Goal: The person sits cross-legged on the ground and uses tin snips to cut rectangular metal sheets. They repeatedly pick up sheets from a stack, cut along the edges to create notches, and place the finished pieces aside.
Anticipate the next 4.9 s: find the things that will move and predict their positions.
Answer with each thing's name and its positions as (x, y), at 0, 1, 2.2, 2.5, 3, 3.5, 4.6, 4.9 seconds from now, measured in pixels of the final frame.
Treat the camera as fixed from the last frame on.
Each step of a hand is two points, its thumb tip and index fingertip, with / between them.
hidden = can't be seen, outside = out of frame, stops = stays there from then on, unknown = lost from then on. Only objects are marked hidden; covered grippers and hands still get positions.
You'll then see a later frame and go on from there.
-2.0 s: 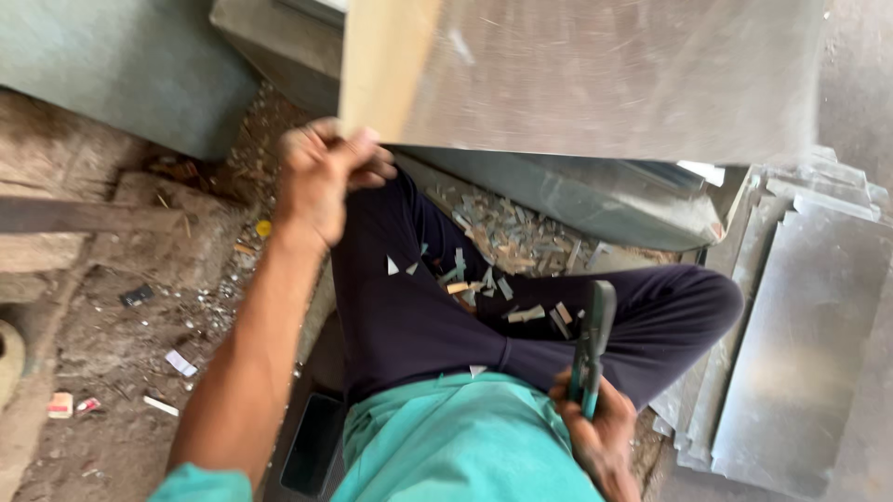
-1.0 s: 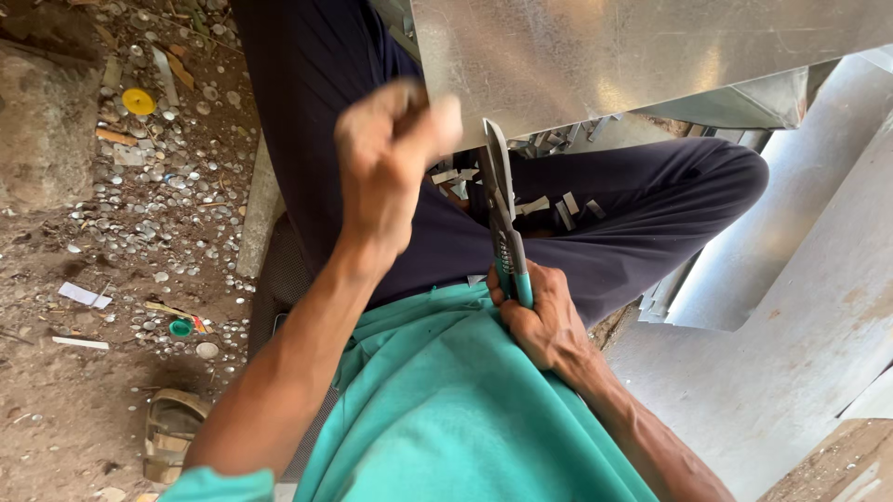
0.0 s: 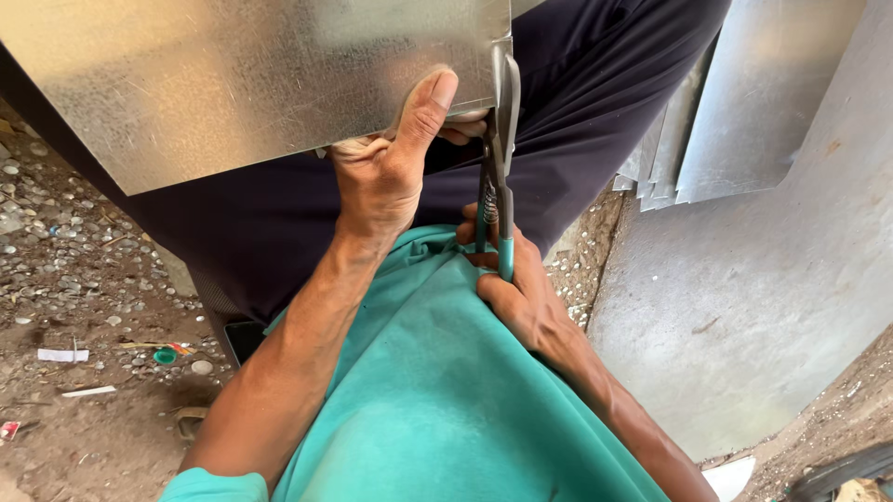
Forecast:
tin snips with teal handles: (498, 170) (517, 182) (532, 141) (501, 199) (412, 184) (505, 207) (381, 181) (444, 191)
shiny metal sheet: (265, 77) (145, 83) (335, 81) (241, 119) (248, 97) (303, 89) (414, 44) outside
left hand: (446, 100)/(448, 85) (388, 102)/(372, 105) (507, 41)/(519, 14) (145, 136)/(174, 134) (264, 200)/(197, 130) (373, 198)/(370, 188) (263, 156)/(206, 151) outside/(130, 60)
right hand: (492, 289)/(469, 211) (518, 274)/(499, 230) (499, 264)/(483, 244) (557, 306)/(500, 253) (492, 268)/(463, 246) (544, 290)/(510, 253) (436, 266)/(432, 255) (491, 250)/(490, 252)

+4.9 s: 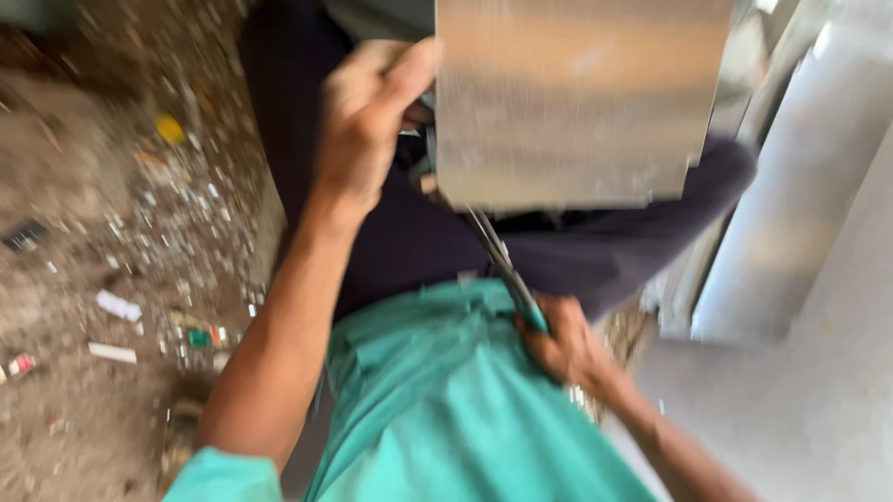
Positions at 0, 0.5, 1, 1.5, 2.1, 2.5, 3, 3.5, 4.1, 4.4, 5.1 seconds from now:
tin snips with teal handles: (505, 271) (544, 279) (514, 200) (489, 156) (546, 223) (570, 255) (548, 217) (544, 218) (596, 268) (588, 233) (578, 278)
shiny metal sheet: (575, 98) outside outside outside outside (562, 34) (578, 77) (562, 95) (545, 85) (528, 82) (558, 83)
left hand: (436, 69)/(413, 102) (579, 127)/(580, 120) (326, 51)/(332, 47) (358, 109)/(320, 111) outside (551, 106)/(568, 110) (516, 117)/(522, 122) (520, 122)/(514, 137) (573, 100)/(563, 130) (623, 149)/(618, 136) (539, 68)/(530, 68)
right hand: (531, 328)/(527, 331) (539, 352)/(536, 349) (553, 276)/(529, 255) (538, 202)/(522, 199) (599, 291)/(591, 292) (584, 317)/(564, 304) (550, 303)/(530, 271) (550, 293)/(534, 277) (570, 341)/(553, 301) (560, 306)/(550, 276) (585, 343)/(570, 325)

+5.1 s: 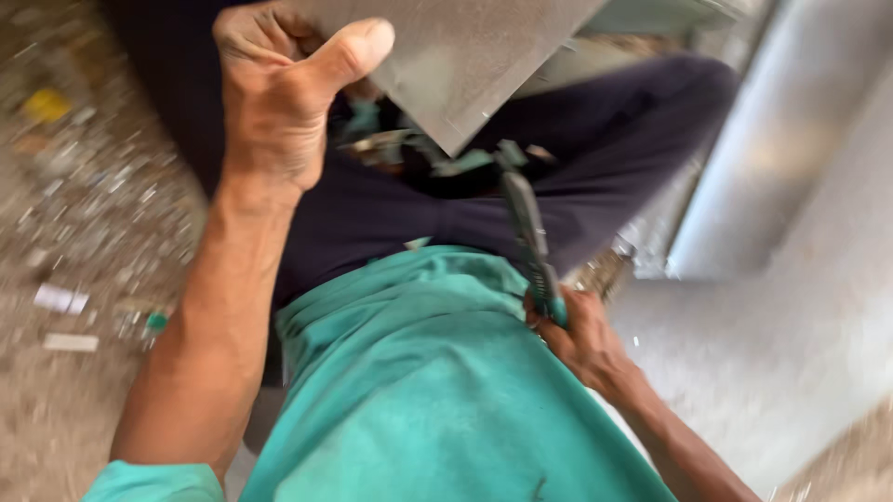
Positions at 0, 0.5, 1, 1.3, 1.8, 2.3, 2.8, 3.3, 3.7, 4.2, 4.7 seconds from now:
tin snips with teal handles: (533, 248) (454, 190) (450, 184) (457, 188) (447, 171) (510, 217) (545, 179) (547, 162) (541, 207) (522, 179) (525, 159)
shiny metal sheet: (453, 56) (457, 30) (451, 35) (458, 25) (472, 20) (475, 9) outside (414, 14) (396, 2) (375, 4) (374, 18)
left hand: (419, 38)/(411, 34) (379, 133)/(338, 47) (381, 134)/(333, 39) (384, 141)/(337, 65) (393, 146)/(361, 95) (408, 93)/(419, 63) (573, 97)/(570, 77) (573, 97)/(573, 84) (531, 87)/(520, 77) (532, 82)/(514, 97) (530, 84)/(521, 85)
right hand: (540, 321)/(525, 300) (494, 296)/(451, 230) (490, 282)/(457, 244) (479, 265)/(472, 261) (484, 261)/(473, 249) (538, 280)/(532, 279) (510, 264)/(500, 209) (508, 250)/(495, 227) (516, 293)/(495, 237) (509, 287)/(490, 230) (510, 255)/(493, 212)

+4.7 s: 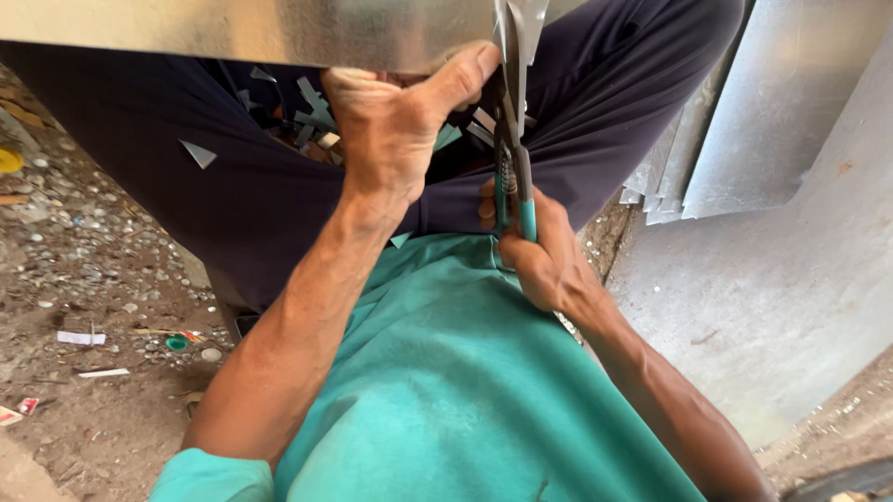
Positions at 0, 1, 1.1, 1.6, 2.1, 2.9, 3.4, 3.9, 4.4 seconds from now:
tin snips with teal handles: (513, 132) (511, 182) (513, 179) (531, 179) (469, 166) (476, 153) (521, 86) (530, 119) (514, 119)
shiny metal sheet: (279, 31) outside outside outside outside outside outside stops
left hand: (486, 58)/(475, 61) outside (470, 11)/outside (342, 68)/(343, 50) (331, 117)/(309, 55) outside (870, 94)/(867, 45) unknown
right hand: (514, 247)/(490, 199) (528, 274)/(508, 264) (526, 269)/(507, 257) (559, 252)/(542, 253) (523, 272)/(490, 232) (500, 237)/(494, 233) (507, 229)/(494, 217) (527, 208)/(513, 199) (518, 222)/(504, 212)

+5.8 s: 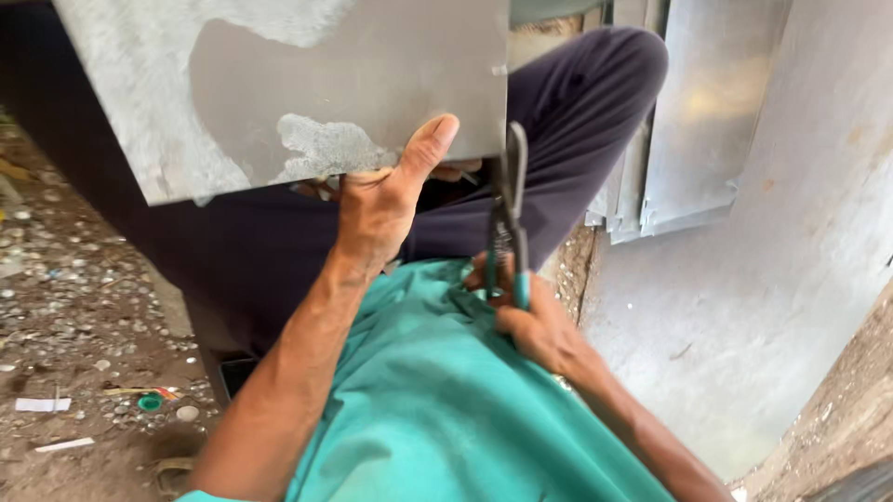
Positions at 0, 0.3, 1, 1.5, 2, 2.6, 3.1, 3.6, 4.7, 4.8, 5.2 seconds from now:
tin snips with teal handles: (508, 220) (500, 204) (505, 192) (511, 177) (483, 210) (403, 177) (413, 169) (391, 192) (508, 200) (521, 195) (499, 208)
mottled grey metal sheet: (300, 86) (315, 107) (316, 117) (317, 118) (295, 105) (345, 54) (342, 59) (353, 68) outside (234, 2) (327, 72)
left hand: (437, 143)/(439, 127) (469, 129)/(466, 114) (474, 125)/(469, 111) (474, 135)/(472, 121) (348, 137)/(346, 140) (257, 193)/(184, 133) (250, 188)/(192, 131) (296, 162)/(235, 102) (228, 138)/(244, 114) (267, 148)/(279, 153) (448, 149)/(469, 140)
right hand: (504, 315)/(478, 261) (487, 304)/(466, 245) (494, 288)/(477, 263) (495, 280)/(474, 252) (507, 276)/(499, 274) (473, 266)/(432, 229) (479, 253)/(453, 236) (431, 286)/(411, 263) (516, 276)/(502, 269) (523, 276)/(505, 265) (488, 296)/(466, 256)

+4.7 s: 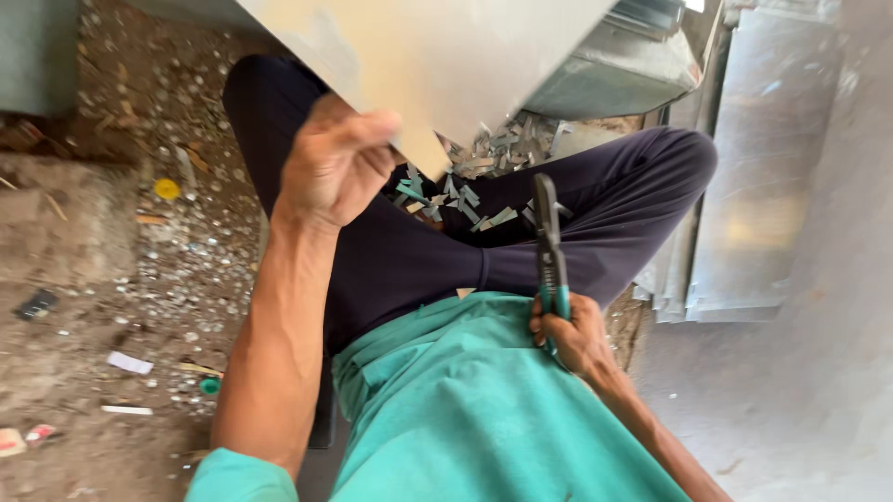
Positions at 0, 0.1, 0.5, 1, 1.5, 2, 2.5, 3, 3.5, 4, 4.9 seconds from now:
tin snips with teal handles: (550, 251) (562, 248) (542, 254) (539, 252) (530, 254) (454, 261) (451, 234) (496, 282) (487, 212) (457, 183) (543, 234)
mottled grey metal sheet: (426, 59) (404, 54) (447, 118) (441, 137) (442, 141) (498, 129) (512, 92) outside outside outside (356, 34)
left hand: (376, 132)/(393, 118) (402, 142)/(410, 146) (515, 186)/(533, 183) (516, 193)/(520, 184) (517, 189)/(515, 179) (376, 195)/(369, 180) (384, 179)/(365, 163) (532, 121)/(533, 124) (256, 56)/(265, 47) (321, 135)/(305, 107) (308, 63)/(344, 96)
right hand: (547, 320)/(535, 312) (553, 319)/(538, 307) (520, 328)/(505, 291) (522, 330)/(509, 309) (513, 328)/(503, 319) (499, 344)/(468, 308) (486, 301)/(486, 301) (495, 339)/(493, 333) (535, 276)/(518, 267) (522, 235)/(485, 219) (552, 299)/(547, 302)

